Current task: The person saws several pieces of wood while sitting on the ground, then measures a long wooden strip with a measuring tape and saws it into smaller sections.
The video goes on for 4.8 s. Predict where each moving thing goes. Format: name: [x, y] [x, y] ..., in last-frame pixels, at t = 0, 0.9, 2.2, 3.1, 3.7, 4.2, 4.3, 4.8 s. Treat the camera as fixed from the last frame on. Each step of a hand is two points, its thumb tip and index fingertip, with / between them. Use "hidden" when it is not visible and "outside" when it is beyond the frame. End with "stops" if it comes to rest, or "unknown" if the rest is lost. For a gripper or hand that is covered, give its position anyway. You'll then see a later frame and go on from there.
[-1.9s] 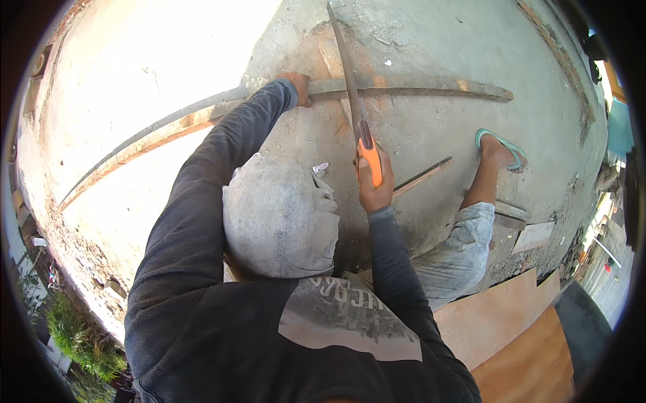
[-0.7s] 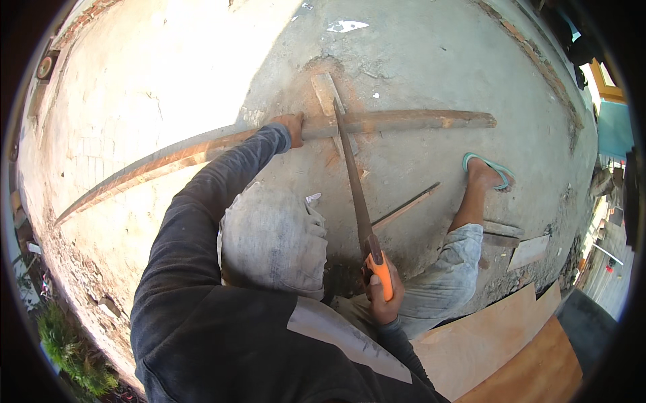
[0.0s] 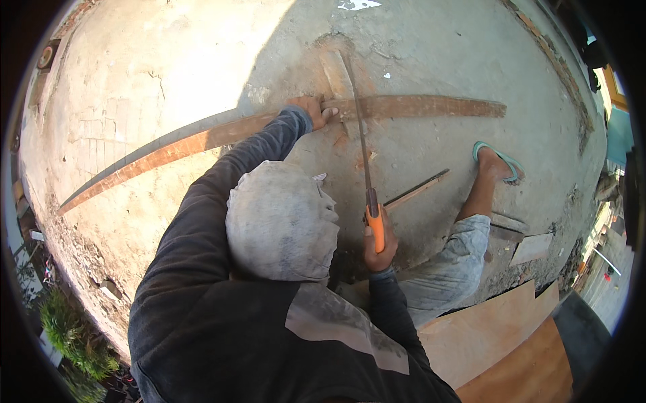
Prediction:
hand saw with orange handle: [366, 169] [358, 166] [360, 165] [358, 162] [354, 103] [353, 116] [360, 174] [359, 191]
left hand: [340, 112]/[316, 102] [348, 108]/[318, 104] [315, 120]/[314, 100] [315, 121]/[313, 100] [318, 123]/[317, 101] [316, 118]/[316, 96] stops
right hand: [368, 229]/[380, 207] [364, 224]/[375, 204] [362, 234]/[372, 215] [366, 218]/[375, 201] [361, 163]/[368, 148] [360, 171]/[370, 155] [364, 226]/[374, 208] [364, 246]/[373, 227]

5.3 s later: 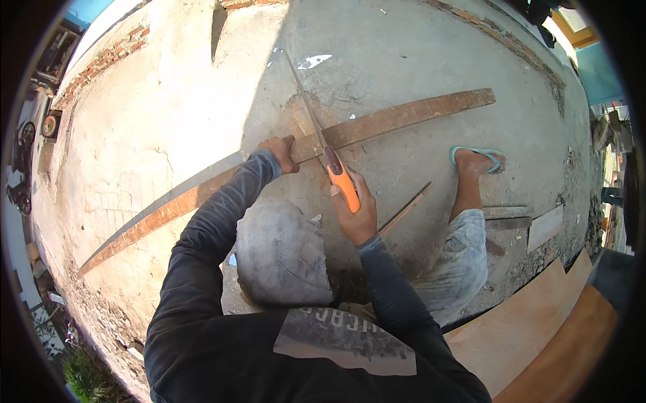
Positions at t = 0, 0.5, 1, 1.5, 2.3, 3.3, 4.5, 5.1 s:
hand saw with orange handle: [321, 139] [331, 230] [360, 275] [366, 279] [372, 311] [367, 287] [363, 279] [370, 302]
long wooden beam: [217, 185] [171, 230] [179, 240] [201, 246] [192, 251] [196, 245] [194, 258] [200, 261]
left hand: [293, 169]/[288, 141] [288, 196]/[273, 142] [307, 205]/[281, 163] [311, 208]/[288, 170] [310, 211]/[283, 167] [310, 210]/[289, 181] [308, 225]/[287, 189] [309, 227]/[291, 195]
right hand: [334, 190]/[344, 166] [354, 313]/[381, 270] [378, 337]/[393, 310] [370, 328]/[387, 302] [381, 358]/[398, 339] [379, 352]/[395, 328] [375, 343]/[392, 320] [380, 352]/[396, 333]

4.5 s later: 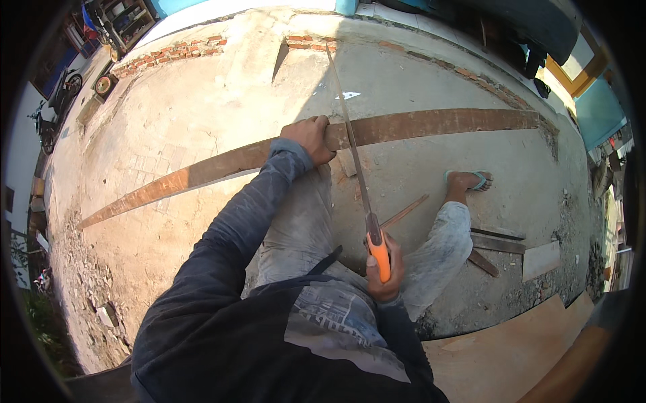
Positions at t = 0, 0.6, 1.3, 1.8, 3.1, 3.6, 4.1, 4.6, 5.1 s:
hand saw with orange handle: [360, 176] [364, 213] [344, 127] [358, 175] [362, 215] [348, 139] [356, 152] [347, 127] [349, 132]
long wooden beam: [242, 159] [245, 164] [235, 161] [243, 156] [247, 160] [199, 170] [241, 168] [241, 160] [237, 162]
right hand: [366, 255]/[382, 229] [370, 276]/[385, 253] [351, 189]/[367, 162] [361, 245]/[379, 221] [364, 273]/[380, 250] [352, 205]/[367, 178] [360, 225]/[377, 201] [352, 203]/[368, 178] [352, 207]/[370, 182]

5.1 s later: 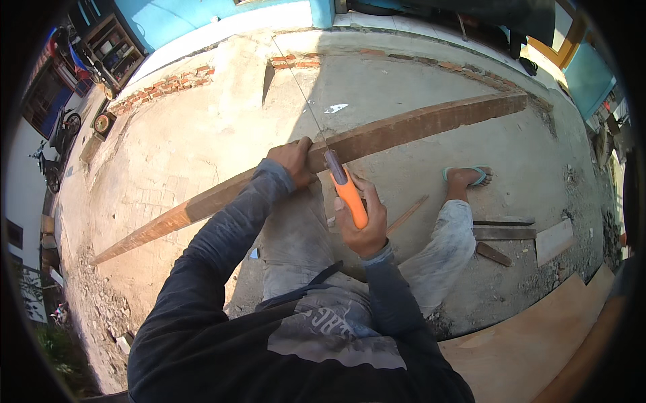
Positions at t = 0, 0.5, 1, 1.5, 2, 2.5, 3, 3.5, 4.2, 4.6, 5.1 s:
hand saw with orange handle: [327, 147] [323, 155] [325, 152] [322, 137] [334, 160] [317, 130] [328, 143] [329, 149] [360, 238] [360, 236] [374, 225]
long wooden beam: [230, 189] [227, 196] [229, 184] [234, 182] [232, 183] [224, 188] [242, 191] [240, 191] [241, 191] [242, 191] [248, 187]
left hand: [315, 179]/[306, 150] [311, 175]/[302, 148] [303, 158]/[302, 139] [305, 158]/[305, 142] [307, 158]/[306, 137] [318, 173]/[310, 146] [320, 171]/[310, 149] [318, 170]/[309, 151] [319, 170]/[309, 147] [319, 169]/[312, 145] [326, 164]/[317, 142]
right hand: [341, 219]/[355, 192] [338, 221]/[352, 192] [341, 217]/[352, 193] [340, 210]/[352, 186] [354, 232]/[364, 211] [340, 196]/[351, 170] [340, 218]/[358, 191] [341, 217]/[358, 191] [366, 294]/[384, 271] [365, 303]/[384, 282] [382, 301]/[400, 282]

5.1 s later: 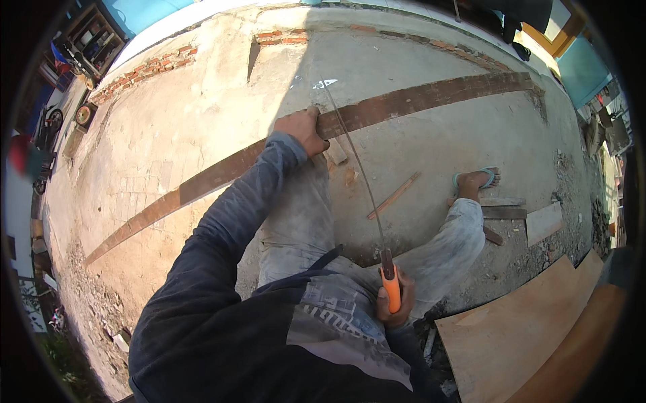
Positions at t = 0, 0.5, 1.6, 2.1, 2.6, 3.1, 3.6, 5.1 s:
hand saw with orange handle: [371, 201] [349, 146] [361, 183] [364, 204] [366, 201] [362, 149] hidden [486, 257]
long wooden beam: [237, 164] [251, 186] [223, 180] [215, 167] [199, 172] [178, 172] [100, 224] [278, 93]
left hand: [320, 137]/[310, 115] [319, 137]/[313, 118] [310, 138]/[306, 119] [313, 141]/[306, 117] [315, 141]/[309, 120] [319, 151]/[314, 130] [329, 165]/[343, 124] [359, 145]/[335, 144]
right hand: [382, 280]/[400, 260] [358, 220]/[376, 195] [368, 245]/[382, 223] [369, 270]/[385, 248] [369, 260]/[384, 237] [369, 235]/[398, 206] [487, 239]/[500, 238] [484, 120]/[497, 145]

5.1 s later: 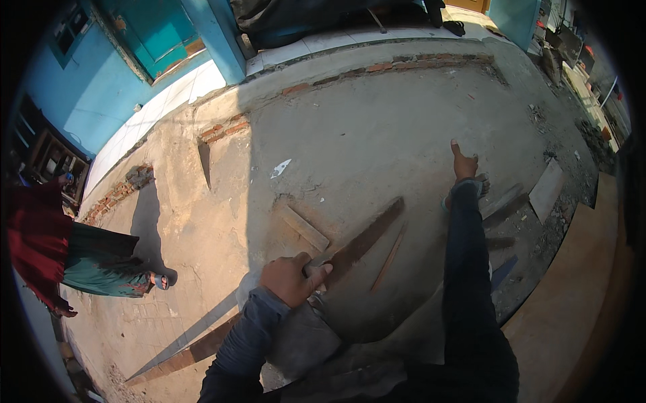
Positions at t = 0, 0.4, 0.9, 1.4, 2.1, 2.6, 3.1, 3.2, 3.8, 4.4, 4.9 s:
long wooden beam: [212, 343] [219, 341] [213, 356] [191, 370] [219, 328] [229, 334] [167, 369] stops
short sawn-off wooden beam piece: hidden [357, 245] [374, 271] [388, 250] [394, 264] [377, 269] [363, 260] [355, 258] [301, 281] [257, 237] [291, 241]
left hand: [328, 269]/[306, 268] [329, 284]/[306, 270] [313, 301]/[306, 286] [273, 336]/[234, 314] [273, 289]/[261, 276] [286, 303]/[283, 299] [271, 256]/[271, 248] [261, 241]/[261, 226] [303, 332]/[317, 293] [264, 249]/[248, 242] [290, 256]/[280, 239]
right hand: [452, 141]/[475, 155] [379, 235]/[355, 244] [365, 268]/[365, 268] [376, 271]/[396, 261] [380, 279]/[394, 271] [377, 265]/[377, 264] [367, 234]/[359, 236] [363, 228]/[353, 229] [307, 251]/[294, 239] [382, 264]/[391, 257] [467, 200]/[470, 199]

